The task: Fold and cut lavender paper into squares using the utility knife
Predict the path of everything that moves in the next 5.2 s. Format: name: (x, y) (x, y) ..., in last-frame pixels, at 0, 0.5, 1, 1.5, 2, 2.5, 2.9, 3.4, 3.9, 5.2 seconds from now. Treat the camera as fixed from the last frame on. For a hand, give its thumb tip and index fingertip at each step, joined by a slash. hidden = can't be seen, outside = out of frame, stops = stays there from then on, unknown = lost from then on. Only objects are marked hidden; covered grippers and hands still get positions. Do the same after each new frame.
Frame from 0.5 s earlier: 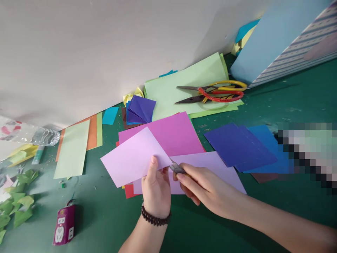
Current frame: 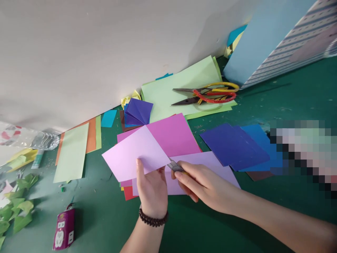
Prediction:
yellow utility knife: (178, 168) (186, 176) (193, 164) (192, 194) (188, 180) (198, 185) (198, 184) (200, 191) (196, 189) (201, 191)
lavender paper rectangle: (135, 154) (135, 155) (138, 159) (148, 217) (154, 215) (156, 219) (160, 221) (156, 222) (150, 229) (156, 228)
left hand: (141, 157)/(145, 151) (144, 158)/(144, 153) (149, 162)/(164, 156) (154, 221)/(138, 171) (157, 195)/(154, 187) (160, 203)/(159, 193) (162, 214)/(164, 195) (161, 222)/(166, 207) (156, 210)/(158, 194) (156, 211)/(162, 201)
right hand: (174, 171)/(181, 185) (175, 173)/(174, 186) (186, 168)/(169, 152) (193, 198)/(166, 187) (186, 182)/(179, 180) (192, 188)/(186, 188) (188, 189)/(195, 187) (192, 196)/(194, 191) (196, 190)/(187, 188) (197, 191)/(188, 189)

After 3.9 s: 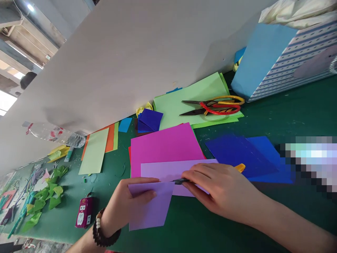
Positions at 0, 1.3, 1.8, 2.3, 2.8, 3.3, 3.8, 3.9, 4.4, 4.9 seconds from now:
yellow utility knife: (190, 181) (193, 183) (193, 181) (199, 182) (195, 183) (190, 184) (190, 183) (191, 184) (196, 172) (186, 162)
lavender paper rectangle: (151, 205) (155, 206) (159, 209) (158, 216) (153, 217) (155, 218) (153, 218) (153, 218) (162, 200) (163, 190)
left hand: (156, 193)/(160, 183) (157, 194)/(162, 189) (161, 191)/(158, 197) (160, 191)/(156, 199) (158, 193)/(154, 201) (161, 195)/(154, 202) (159, 197)/(149, 206) (160, 197)/(150, 206) (166, 180)/(166, 175) (161, 170)/(164, 173)
right hand: (188, 181)/(183, 181) (189, 182)/(184, 182) (187, 181)/(184, 185) (186, 180)/(187, 187) (185, 181)/(188, 190) (184, 182)/(180, 187) (185, 182)/(183, 189) (185, 183)/(183, 191) (200, 175)/(189, 171) (192, 164)/(180, 161)

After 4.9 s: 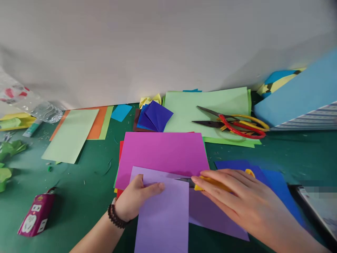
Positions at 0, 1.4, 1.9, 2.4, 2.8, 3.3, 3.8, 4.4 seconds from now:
yellow utility knife: (203, 184) (204, 192) (209, 190) (209, 192) (208, 194) stops
lavender paper rectangle: (163, 216) (171, 229) (169, 228) (169, 229) (170, 231) (177, 231) stops
left hand: (167, 187)/(165, 188) (173, 202)/(174, 192) (172, 201)/(172, 194) (172, 203)/(172, 194) (176, 203)/(179, 188) (177, 201)/(180, 188) (178, 201)/(183, 189) (179, 204)/(183, 192)
right hand: (211, 190)/(193, 181) (209, 192)/(198, 184) (213, 190)/(201, 182) (213, 192)/(202, 183) (213, 194)/(201, 186) (210, 194)/(196, 185) stops

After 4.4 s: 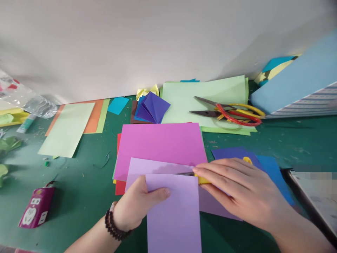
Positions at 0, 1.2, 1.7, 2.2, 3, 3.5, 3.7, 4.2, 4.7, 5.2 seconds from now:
lavender paper rectangle: (173, 215) (176, 216) (175, 215) (175, 215) (177, 215) (177, 214) (176, 215) (180, 216) (177, 217) (182, 219)
left hand: (175, 189)/(179, 178) (178, 193)/(183, 185) (176, 189)/(180, 193) (174, 187)/(179, 194) (171, 180)/(170, 188) (171, 180)/(159, 199) (173, 179)/(164, 200) (173, 182)/(164, 200) (172, 181)/(166, 198) (176, 187)/(180, 196)

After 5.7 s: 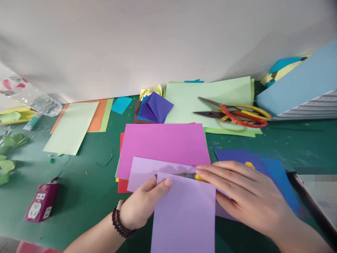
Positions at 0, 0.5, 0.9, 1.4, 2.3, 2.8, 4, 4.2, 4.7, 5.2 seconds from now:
yellow utility knife: (202, 178) (199, 176) (203, 174) (201, 175) (199, 179) (203, 177) (199, 178) (199, 177) (202, 174) (216, 154)
lavender paper rectangle: (184, 216) (186, 216) (180, 214) (182, 214) (186, 216) (184, 216) (185, 218) (183, 218) (184, 218) (177, 223)
left hand: (174, 178)/(171, 195) (174, 179)/(156, 196) (172, 176)/(155, 195) (171, 178)/(160, 199) (175, 182)/(158, 198) (174, 180)/(158, 197) (176, 182)/(157, 200) (177, 181)/(160, 199) (175, 182)/(161, 201) (178, 183)/(170, 196)
right hand: (214, 181)/(195, 173) (218, 180)/(192, 171) (213, 176)/(196, 167) (212, 178)/(195, 169) (215, 180)/(193, 172) (216, 178)/(196, 169) (212, 178)/(193, 170) (210, 177)/(194, 168) (211, 174)/(199, 163) (213, 154)/(212, 147)

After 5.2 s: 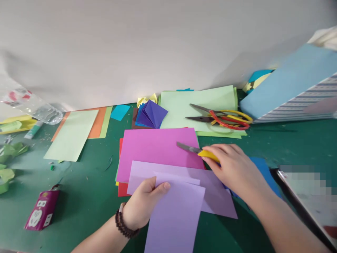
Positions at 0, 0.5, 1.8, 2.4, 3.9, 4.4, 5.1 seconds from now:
yellow utility knife: (207, 155) (213, 163) stops
lavender paper rectangle: (174, 218) (169, 215) (162, 233) stops
small creased lavender paper square: (182, 179) (202, 162) (181, 193) (172, 192) (179, 186) (173, 181) (157, 108)
left hand: (173, 181)/(167, 194) (163, 173)/(158, 155) (168, 174)/(169, 180) (165, 173)/(171, 181) (170, 185)/(175, 184) (163, 179)/(163, 166) (152, 103)/(148, 99)
right hand: (205, 155)/(204, 149) (213, 159)/(214, 168) (195, 190)/(182, 186) (184, 215)/(175, 190) (192, 170)/(202, 176) (189, 176)/(190, 168) (190, 171)/(185, 157)

